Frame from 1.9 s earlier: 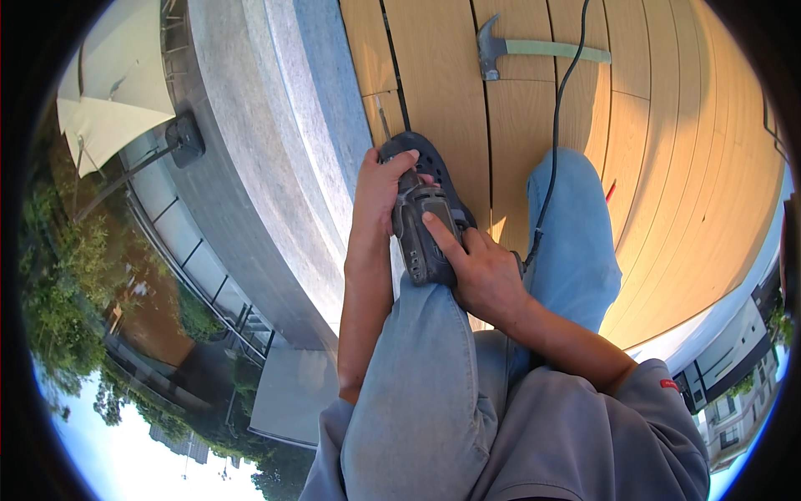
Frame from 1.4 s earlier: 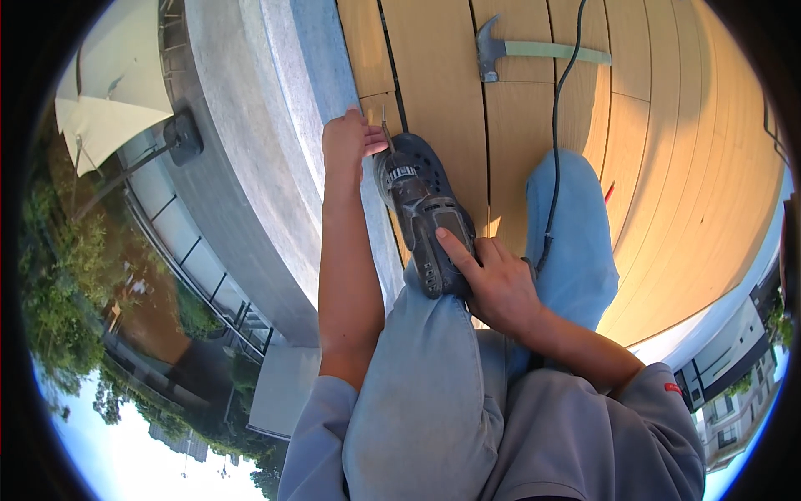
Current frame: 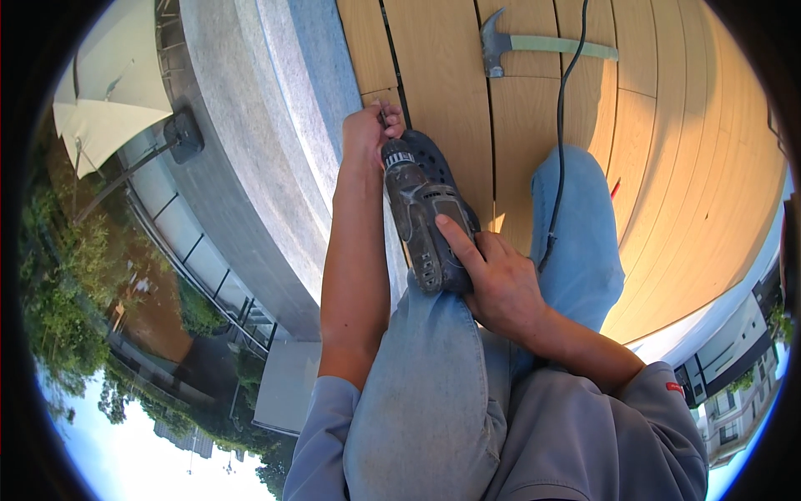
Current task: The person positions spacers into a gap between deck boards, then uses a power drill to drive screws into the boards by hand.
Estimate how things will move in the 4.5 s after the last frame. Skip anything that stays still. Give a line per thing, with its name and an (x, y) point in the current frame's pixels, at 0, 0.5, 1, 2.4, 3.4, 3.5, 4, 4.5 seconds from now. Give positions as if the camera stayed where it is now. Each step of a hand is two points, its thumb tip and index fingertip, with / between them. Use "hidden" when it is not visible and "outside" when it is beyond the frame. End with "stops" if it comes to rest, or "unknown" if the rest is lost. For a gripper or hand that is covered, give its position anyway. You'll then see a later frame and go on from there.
right hand: (471, 276)/(444, 217) (464, 274)/(444, 209) (465, 270)/(443, 211) (482, 289)/(467, 218) (477, 279)/(449, 210) (471, 278)/(444, 208) (452, 272)/(436, 206) (453, 275)/(438, 204)

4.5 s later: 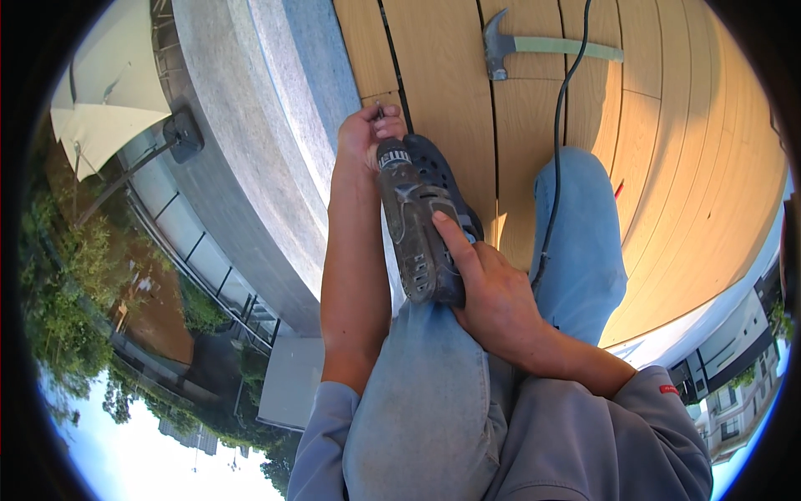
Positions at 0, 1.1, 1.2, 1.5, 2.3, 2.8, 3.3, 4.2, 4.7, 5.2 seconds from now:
right hand: (456, 283)/(442, 215) (459, 288)/(443, 214) (460, 288)/(445, 214) (467, 292)/(454, 210) (470, 294)/(454, 213) (475, 291)/(456, 212) (480, 281)/(448, 209) (463, 286)/(443, 209) stops

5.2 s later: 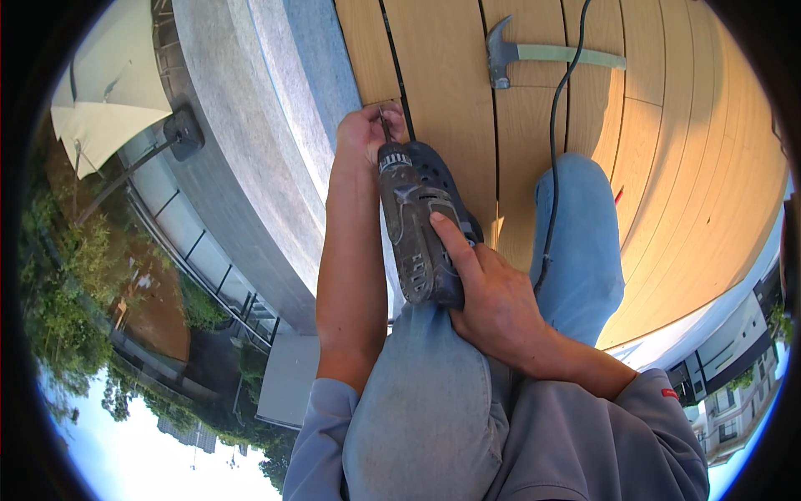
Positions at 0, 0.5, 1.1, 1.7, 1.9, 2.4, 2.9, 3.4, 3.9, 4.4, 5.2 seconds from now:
left hand: (378, 107)/(390, 104) (372, 110)/(394, 110) (413, 154)/(417, 167) (413, 155)/(417, 163) (413, 153)/(415, 160) (408, 143)/(415, 157) (409, 144)/(417, 160) (407, 144)/(414, 159) (406, 145)/(412, 160) (417, 161)/(416, 162) (417, 157)/(419, 164)
right hand: (459, 291)/(441, 215) (457, 286)/(443, 211) (456, 278)/(448, 207) (460, 277)/(449, 204) (460, 276)/(449, 203) (448, 270)/(447, 196) (441, 269)/(447, 195) (438, 269)/(448, 195) (438, 269)/(445, 195) (445, 261)/(444, 193) (451, 266)/(446, 194)

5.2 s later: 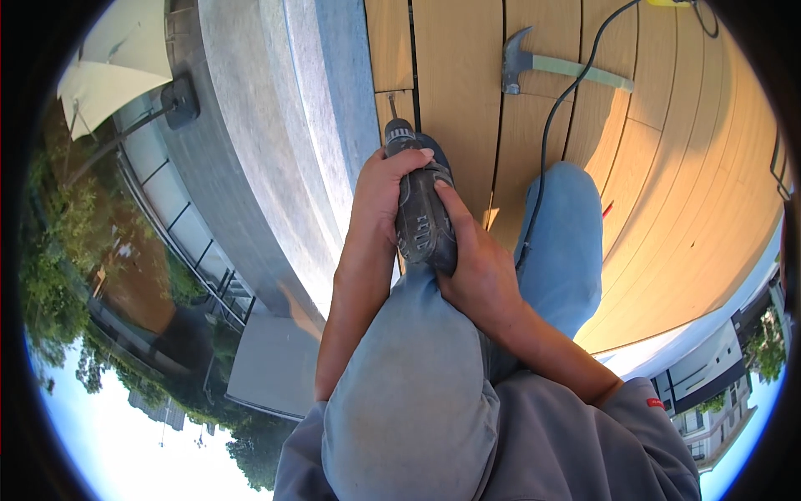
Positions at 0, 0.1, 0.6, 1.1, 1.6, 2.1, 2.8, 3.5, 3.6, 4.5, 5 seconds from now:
black corded power drill: (419, 200) (419, 199) (422, 199) (419, 198) (415, 199) (408, 198) (416, 206) (415, 209) (414, 207) (451, 216) (470, 224)
left hand: (423, 148)/(423, 156) (422, 149)/(423, 155) (425, 147)/(430, 151) (422, 146)/(428, 150) (417, 148)/(421, 151) (424, 147)/(428, 162) (425, 164)/(427, 170) (422, 170)/(421, 171) (422, 170)/(420, 170) (463, 181)/(460, 180) (477, 193)/(479, 195)
right hand: (444, 257)/(448, 187) (442, 257)/(447, 186) (440, 252)/(448, 182) (437, 253)/(445, 180) (434, 256)/(438, 184) (425, 257)/(438, 179) (427, 266)/(445, 192) (422, 264)/(445, 195) (421, 262)/(443, 194) (470, 280)/(480, 219) (494, 278)/(495, 224)

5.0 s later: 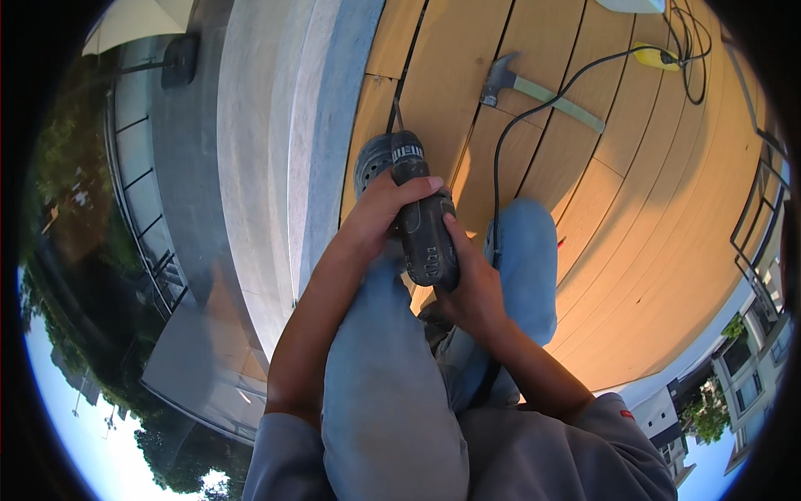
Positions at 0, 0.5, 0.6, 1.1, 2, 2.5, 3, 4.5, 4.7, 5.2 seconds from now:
black corded power drill: (423, 215) (414, 184) (410, 179) (401, 177) (392, 162) (393, 166) (393, 166) (391, 171) stops
left hand: (438, 181)/(438, 189) (421, 138)/(423, 149) (417, 134)/(417, 146) (406, 132)/(415, 141) (394, 106)/(407, 121) (395, 108)/(410, 126) (397, 110)/(405, 125) (398, 115)/(405, 130) stops
right hand: (437, 283)/(449, 219) (429, 244)/(441, 174) (424, 240)/(437, 169) (416, 236)/(424, 166) (418, 226)/(416, 138) (415, 228)/(417, 144) (414, 227)/(419, 142) (403, 235)/(418, 149) (405, 234)/(421, 148) (404, 237)/(416, 153)

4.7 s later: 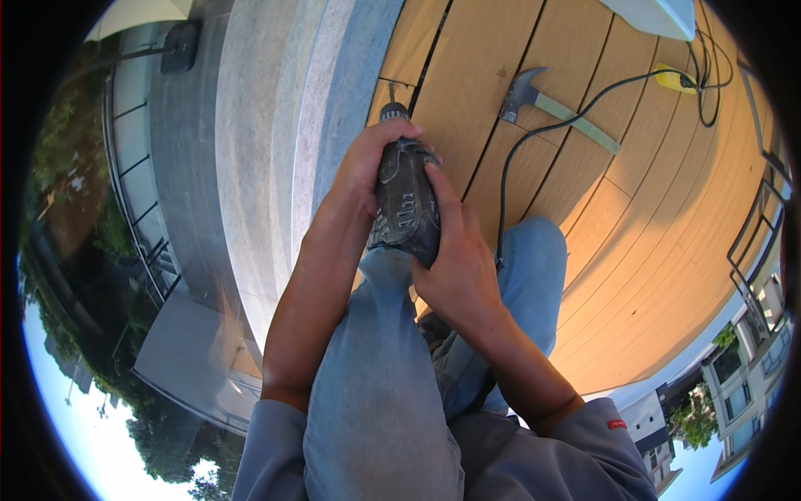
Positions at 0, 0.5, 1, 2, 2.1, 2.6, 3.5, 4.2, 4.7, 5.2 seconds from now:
black corded power drill: (405, 185) (402, 187) (404, 186) (402, 189) (403, 188) (404, 191) (523, 225) (544, 241) (547, 243) (539, 253)
left hand: (417, 126)/(422, 141) (412, 127)/(418, 144) (411, 125)/(419, 141) (409, 127)/(423, 148) (410, 127)/(424, 148) (413, 129)/(422, 149) (406, 129)/(388, 93) (428, 124)/(391, 82) (435, 132)/(406, 89) (426, 128)/(397, 84)

